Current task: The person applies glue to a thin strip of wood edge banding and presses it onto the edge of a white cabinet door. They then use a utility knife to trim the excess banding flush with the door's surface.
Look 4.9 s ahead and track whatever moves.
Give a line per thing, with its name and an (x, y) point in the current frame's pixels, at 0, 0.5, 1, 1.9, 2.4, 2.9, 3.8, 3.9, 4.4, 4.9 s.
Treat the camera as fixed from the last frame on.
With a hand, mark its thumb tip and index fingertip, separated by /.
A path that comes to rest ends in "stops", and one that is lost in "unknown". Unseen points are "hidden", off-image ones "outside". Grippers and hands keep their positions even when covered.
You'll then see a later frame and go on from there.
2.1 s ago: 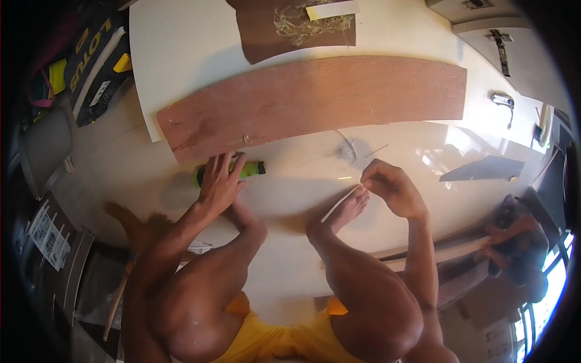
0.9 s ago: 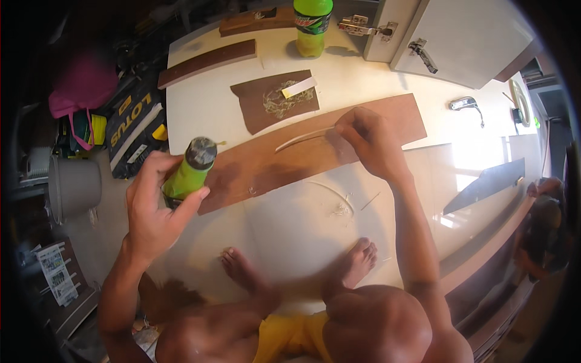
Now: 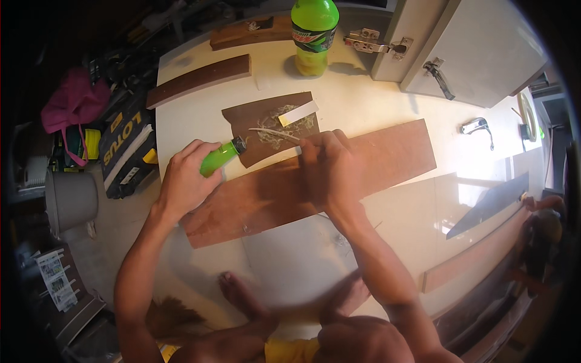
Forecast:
small green glue bottle: (209, 163) (209, 156) (195, 164) (194, 158) (199, 156) (186, 153) (159, 137) (159, 129) (162, 130) (161, 134)
thin wood edge banding strip: (277, 133) (280, 130) (299, 133) (261, 149) (253, 157) (285, 153) (260, 150) (261, 149) (267, 146) (281, 125)
left hand: (216, 168)/(217, 145) (210, 164)/(214, 139) (217, 163)/(221, 146) (212, 160)/(214, 138) (209, 160)/(213, 136) (197, 151)/(196, 127) (163, 125)/(158, 115) (158, 121)/(154, 113) (175, 128)/(159, 113) (201, 185)/(193, 174)
right hand: (304, 144)/(310, 146) (307, 142)/(312, 144) (325, 138)/(325, 140) (288, 162)/(294, 168) (275, 172)/(282, 174) (315, 164)/(318, 169) (287, 161)/(291, 165) (289, 160)/(292, 163) (301, 150)/(300, 145) (317, 138)/(318, 137)

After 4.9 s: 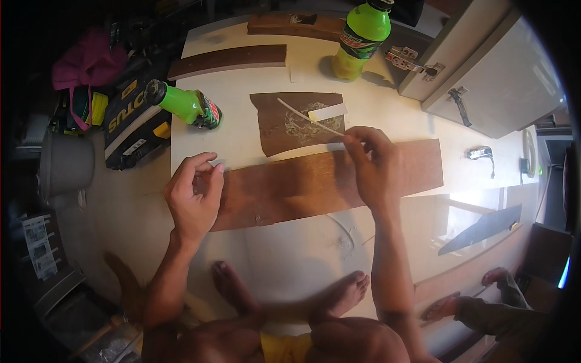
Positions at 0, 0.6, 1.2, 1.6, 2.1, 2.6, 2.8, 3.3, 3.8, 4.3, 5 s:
thin wood edge banding strip: (310, 120) (266, 120) (257, 116) (254, 116) (255, 117) (281, 129) (287, 131) (314, 135) (300, 129) (284, 130) (288, 130)
left hand: (218, 166)/(211, 153) (259, 147)/(258, 126) (264, 148)/(267, 124) (270, 149)/(274, 126) (272, 149)/(276, 126) (270, 147)/(278, 127) (270, 147)/(277, 127) (267, 146)/(272, 124) (261, 147)/(261, 123) (281, 157)/(281, 131) (277, 153)/(272, 125)
right hand: (344, 139)/(344, 138) (295, 134)/(295, 129) (288, 132)/(286, 129) (285, 136)/(285, 130) (288, 137)/(290, 133) (308, 147)/(310, 140) (318, 150)/(321, 143) (350, 148)/(349, 140) (340, 140)/(339, 144) (321, 130)/(326, 143) (324, 133)/(329, 140)

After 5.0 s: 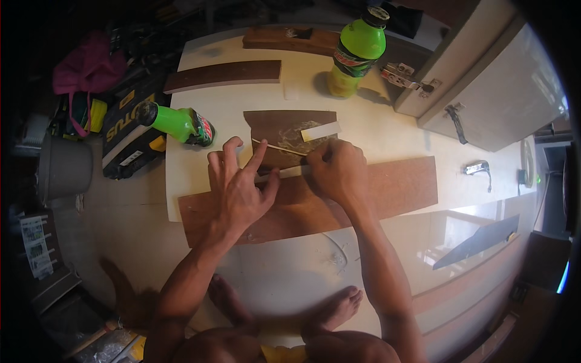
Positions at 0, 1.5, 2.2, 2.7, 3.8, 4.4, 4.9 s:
thin wood edge banding strip: (281, 149) (287, 150) (306, 145) (303, 146) (287, 156) (288, 157) (278, 154)
left hand: (269, 172)/(265, 144) (261, 167)/(261, 141) (266, 167)/(258, 145) (272, 169)/(267, 151) (296, 215)/(311, 176) (274, 187)/(271, 154) (294, 189)/(293, 156)
right hand: (316, 152)/(322, 159) (325, 150)/(330, 155) (343, 160)/(344, 162) (343, 160)/(344, 159) (328, 184)/(340, 187) (312, 160)/(312, 153) (306, 163)/(307, 159)

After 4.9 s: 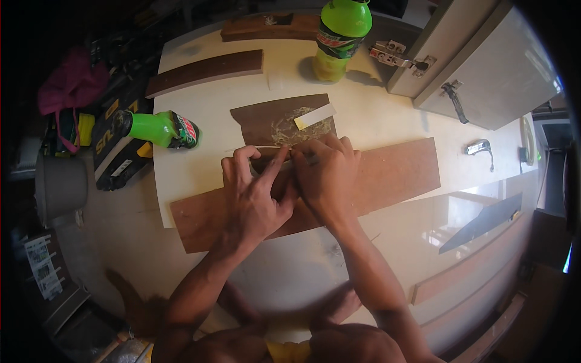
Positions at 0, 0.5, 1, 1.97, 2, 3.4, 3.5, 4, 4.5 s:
thin wood edge banding strip: (268, 147) (272, 146) (271, 146) (274, 144) (274, 144) (271, 144) (275, 146) (291, 159) (285, 163)
left hand: (288, 183)/(284, 148) (286, 184)/(271, 147) (282, 183)/(263, 147) (278, 181)/(266, 144) (276, 181)/(265, 144) (284, 206)/(307, 172) (282, 203)/(302, 168) (246, 188)/(243, 146) (297, 215)/(305, 172)
right hand: (299, 154)/(299, 150) (300, 155)/(302, 148) (301, 157)/(304, 149) (310, 154)/(313, 151) (311, 154)/(314, 150) (319, 173)/(317, 177) (321, 177)/(318, 177) (341, 176)/(333, 183) (337, 184)/(329, 195)

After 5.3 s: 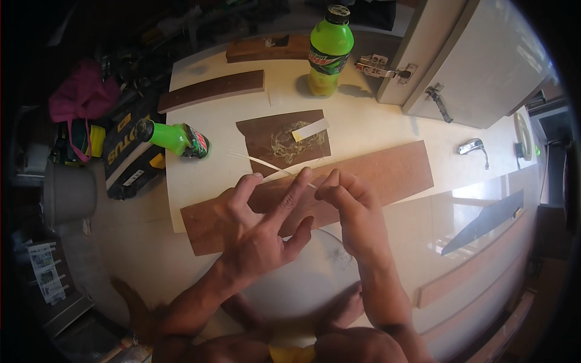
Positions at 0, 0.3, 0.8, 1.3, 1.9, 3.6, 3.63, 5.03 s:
thin wood edge banding strip: (275, 168) (294, 158) (299, 168) (303, 163) (298, 159) (282, 180) (283, 180) (304, 153)
left hand: (303, 221)/(304, 177) (262, 202)/(243, 156) (278, 208)/(270, 154) (252, 194)/(227, 140) (239, 189)/(229, 151) (250, 197)/(249, 192) (249, 196)/(248, 191) (266, 170)/(263, 148)
right hand: (325, 186)/(320, 196) (330, 185)/(327, 194) (340, 187)/(340, 204) (344, 185)/(343, 203) (328, 193)/(331, 199) (313, 166)/(317, 185) (313, 167)/(317, 186) (341, 148)/(342, 151)

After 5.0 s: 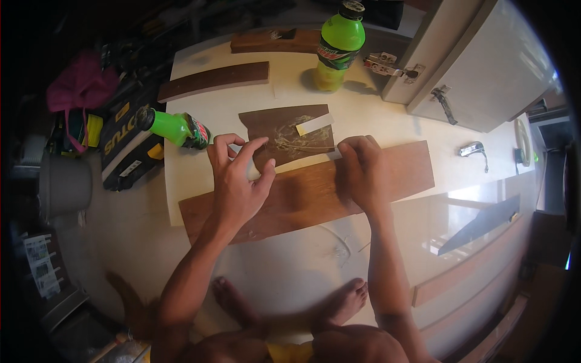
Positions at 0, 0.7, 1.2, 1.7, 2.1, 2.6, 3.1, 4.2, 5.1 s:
thin wood edge banding strip: (307, 148) (328, 132) (310, 140) (304, 144) stops
dark brown glue-smeared laminate scrap: (289, 134) (289, 134) (289, 132) (287, 133) (286, 132) (286, 132) (287, 133) (285, 130) (274, 131)
left hand: (267, 163)/(265, 141) (280, 155)/(278, 127) (274, 152)/(271, 125) (276, 159)/(277, 133) (277, 161)/(274, 132) (275, 162)/(270, 136) (279, 163)/(271, 132) (271, 156)/(264, 126) (268, 159)/(262, 131)
right hand: (344, 144)/(345, 148) (364, 138)/(359, 144) (342, 146)/(341, 147) (335, 149)/(336, 150) (337, 149)/(337, 150) (336, 149)/(337, 152) (335, 149)/(338, 151) (337, 146)/(338, 150) (339, 146)/(343, 155)

